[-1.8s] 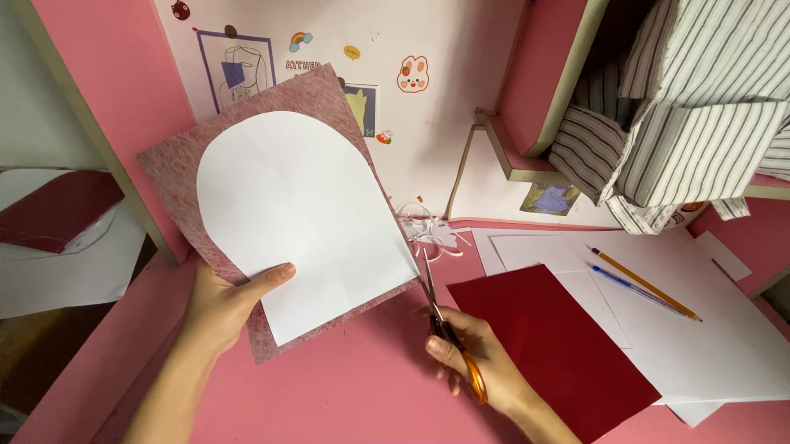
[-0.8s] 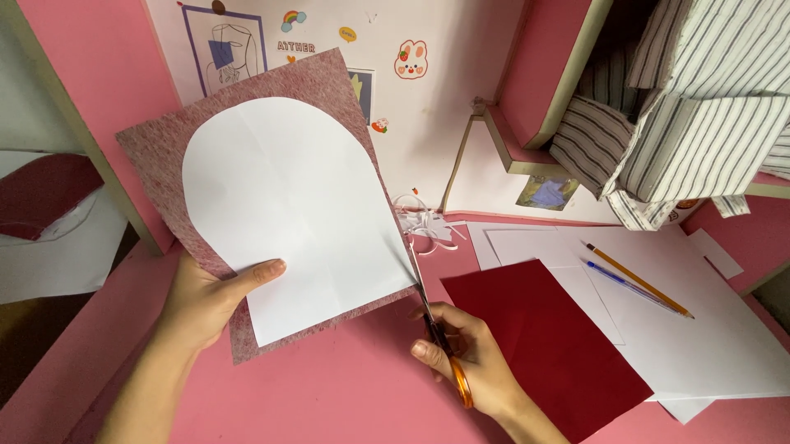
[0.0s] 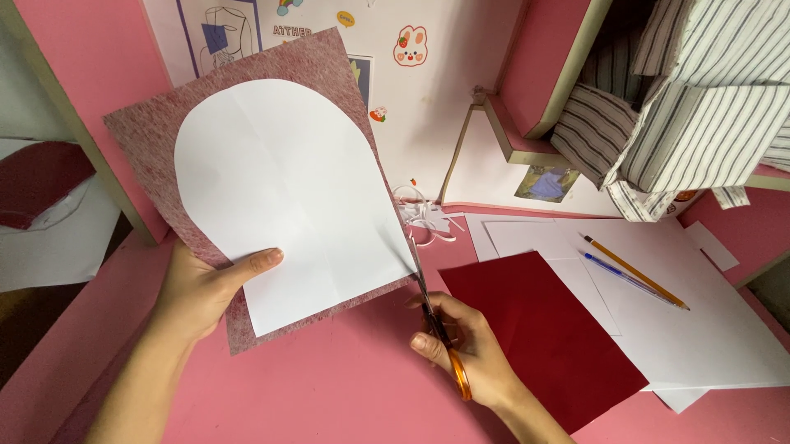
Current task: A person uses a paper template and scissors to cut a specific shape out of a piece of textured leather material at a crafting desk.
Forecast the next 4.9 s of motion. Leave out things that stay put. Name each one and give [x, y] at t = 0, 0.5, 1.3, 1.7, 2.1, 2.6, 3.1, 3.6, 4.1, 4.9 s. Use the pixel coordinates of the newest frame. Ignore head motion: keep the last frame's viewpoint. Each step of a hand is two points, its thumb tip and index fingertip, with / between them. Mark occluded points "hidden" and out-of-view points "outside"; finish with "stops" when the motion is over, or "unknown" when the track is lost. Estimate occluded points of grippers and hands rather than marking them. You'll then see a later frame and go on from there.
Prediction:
textured leather sheet with white paper template: [279, 197] [283, 195] [276, 191] [274, 192] [284, 197] [291, 202] [295, 204] [312, 216] [312, 216] [326, 228]
left hand: [279, 254]/[259, 197] [281, 255]/[264, 193] [277, 253]/[254, 193] [275, 251]/[255, 195] [280, 257]/[261, 195] [285, 259]/[268, 200] [284, 259]/[272, 205] [293, 269]/[286, 223] [293, 269]/[286, 225] [303, 280]/[297, 233]
right hand: [410, 338]/[406, 313] [414, 334]/[406, 308] [409, 333]/[409, 316] [405, 334]/[412, 316] [412, 331]/[413, 322] [416, 326]/[413, 319] [416, 326]/[414, 324] [419, 325]/[408, 311] [421, 325]/[409, 304] [428, 330]/[411, 305]

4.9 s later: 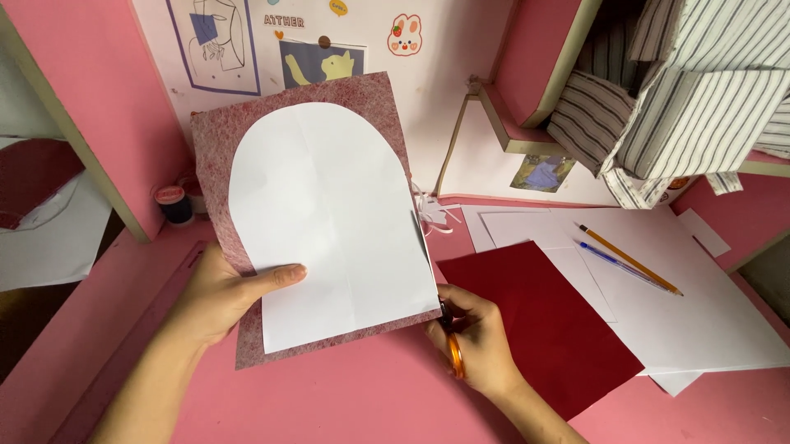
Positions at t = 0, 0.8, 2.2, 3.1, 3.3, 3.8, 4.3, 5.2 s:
textured leather sheet with white paper template: [325, 222] [342, 240] [351, 253] [359, 266] stops
left hand: [303, 275]/[296, 228] [314, 284]/[312, 242] [319, 273]/[320, 248] [326, 282]/[331, 261] stops

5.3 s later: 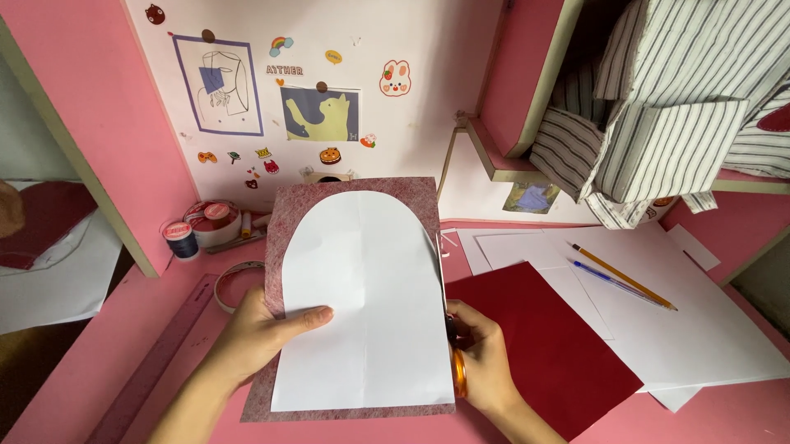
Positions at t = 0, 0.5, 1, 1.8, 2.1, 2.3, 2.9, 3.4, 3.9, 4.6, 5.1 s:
textured leather sheet with white paper template: [362, 298] [356, 299] [341, 309] [352, 313] [346, 313] [342, 313] [343, 320] [335, 323] [333, 327] [332, 333] [331, 335]
orange-handled scissors: [451, 329] [448, 328] [436, 331] [445, 334] [442, 333] [440, 334] stops
left hand: [332, 315]/[336, 290] [329, 314]/[331, 295] [307, 304]/[309, 279] [324, 307]/[325, 285] [320, 307]/[321, 285] [316, 306]/[314, 281] [319, 311]/[319, 282] [311, 309]/[312, 283] [308, 315]/[311, 282] stops
right hand: [428, 340]/[419, 316] [425, 334]/[419, 320] [429, 345]/[411, 328] [423, 348]/[415, 319] [421, 339]/[413, 323] [421, 340]/[413, 325] [426, 338]/[412, 330] [427, 346]/[410, 332] [419, 336]/[411, 336] [421, 344]/[410, 337] [424, 346]/[405, 331]

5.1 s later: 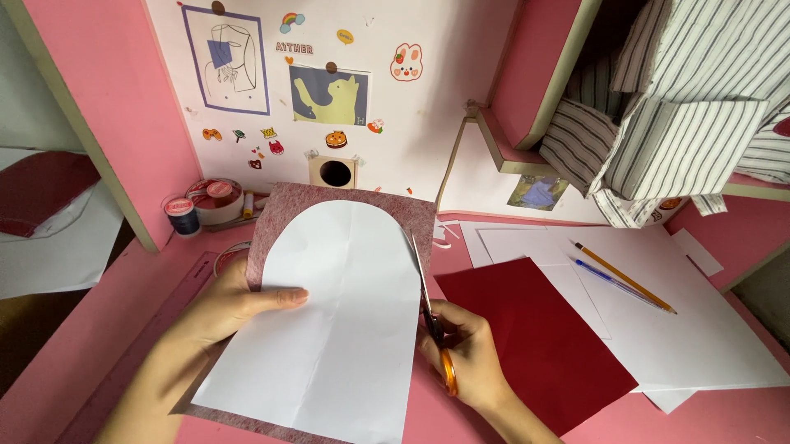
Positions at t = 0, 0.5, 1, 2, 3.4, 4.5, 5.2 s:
textured leather sheet with white paper template: [328, 316] [328, 324] [319, 324] [317, 331] [307, 343] [307, 351] [292, 351]
left hand: [306, 299]/[312, 268] [306, 306]/[317, 273] [299, 303]/[306, 266] [301, 310]/[315, 266] [290, 317]/[307, 263] [291, 299]/[300, 286] [282, 297]/[299, 261]
right hand: [421, 332]/[403, 317] [416, 330]/[404, 319] [419, 336]/[400, 318] [417, 335]/[402, 325] [412, 339]/[397, 329] [407, 341]/[394, 326] [408, 342]/[395, 344]

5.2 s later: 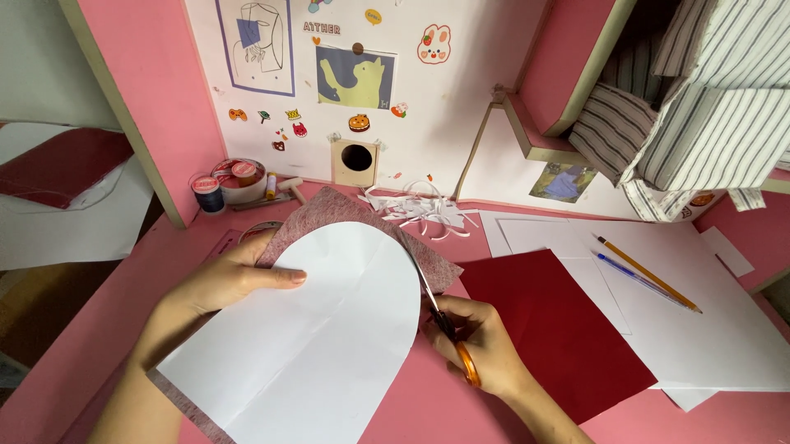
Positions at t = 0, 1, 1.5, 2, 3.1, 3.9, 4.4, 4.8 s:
textured leather sheet with white paper template: [312, 328] [304, 337] [298, 339] [302, 346] [300, 355] [295, 357] [292, 363] [289, 361]
orange-handled scissors: [442, 319] [443, 328] [437, 328] [436, 330] [434, 333] [434, 336] stops
left hand: [304, 276]/[320, 241] [299, 282]/[320, 239] [294, 286]/[317, 244] [298, 292]/[321, 255] [297, 301]/[323, 267] [293, 303]/[321, 270] [296, 308]/[322, 279] [294, 306]/[320, 280]
right hand: [426, 326]/[413, 327] [433, 340]/[409, 334] [424, 340]/[405, 331] [419, 343]/[406, 338] [420, 348]/[402, 340] [419, 349]/[399, 342] stops

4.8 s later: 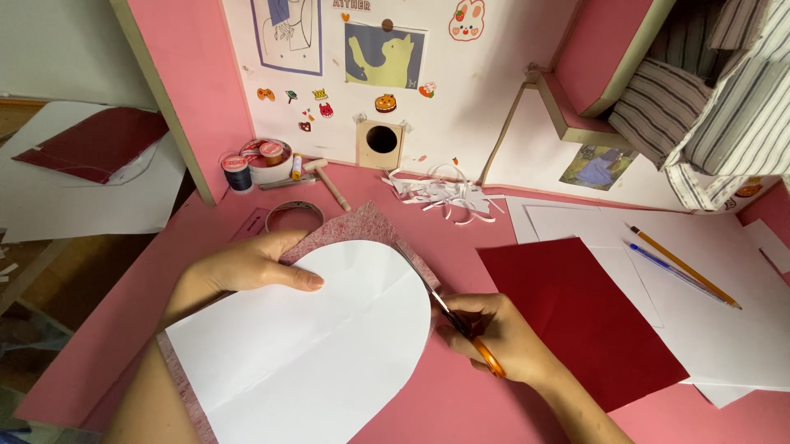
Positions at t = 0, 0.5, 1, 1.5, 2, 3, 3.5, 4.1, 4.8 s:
textured leather sheet with white paper template: [317, 335] [320, 342] [312, 340] [338, 303] [402, 267] [408, 244] [350, 194] [383, 228] [383, 231]
orange-handled scissors: [456, 321] [454, 321] [451, 324] [526, 286] [495, 262] [574, 244] [512, 273] [503, 274] [506, 277]
left hand: [323, 282]/[347, 259] [325, 290]/[351, 267] [322, 292]/[347, 272] [333, 289]/[344, 264] [343, 181]/[402, 204] [367, 241]/[368, 223] [318, 197]/[307, 174] [348, 226]/[343, 207] [345, 230]/[339, 201]
right hand: [444, 335]/[422, 325] [443, 338]/[419, 323] [440, 337]/[427, 340] [502, 305]/[504, 309] [460, 278]/[472, 245] [525, 254]/[550, 239] [489, 286]/[480, 265] [479, 280]/[479, 283] [486, 287]/[477, 276]

